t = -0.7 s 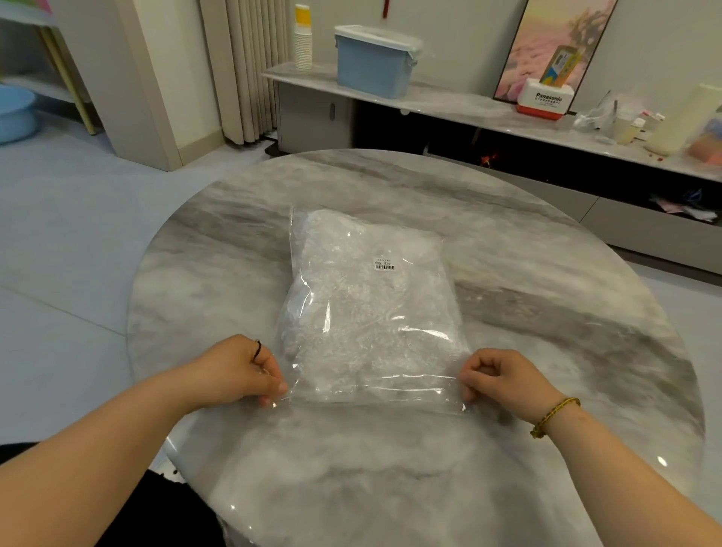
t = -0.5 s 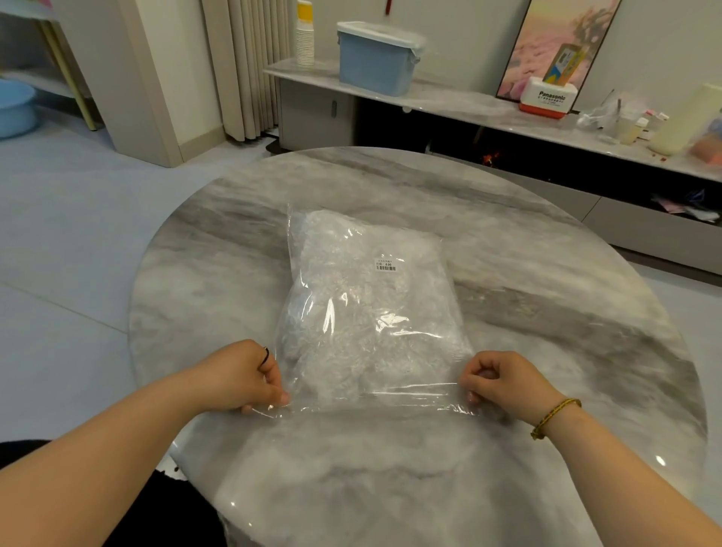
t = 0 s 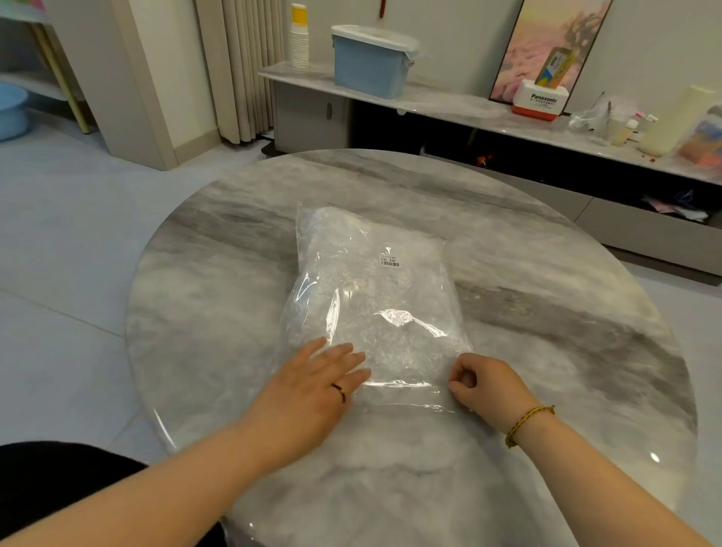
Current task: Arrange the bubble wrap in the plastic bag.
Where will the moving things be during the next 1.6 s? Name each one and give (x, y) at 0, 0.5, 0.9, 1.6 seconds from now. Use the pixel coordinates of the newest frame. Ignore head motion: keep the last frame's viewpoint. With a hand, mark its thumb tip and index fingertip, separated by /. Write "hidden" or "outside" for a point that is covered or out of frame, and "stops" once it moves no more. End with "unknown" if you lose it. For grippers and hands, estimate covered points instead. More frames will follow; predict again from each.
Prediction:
clear plastic bag of bubble wrap: (376, 309) (380, 307) (375, 305) (356, 267)
left hand: (349, 380)/(351, 376) (372, 399)/(357, 373) (375, 413)/(355, 405) (348, 345)/(356, 306)
right hand: (451, 380)/(452, 385) (469, 373)/(462, 363) (391, 388)/(388, 404) (413, 374)/(410, 317)

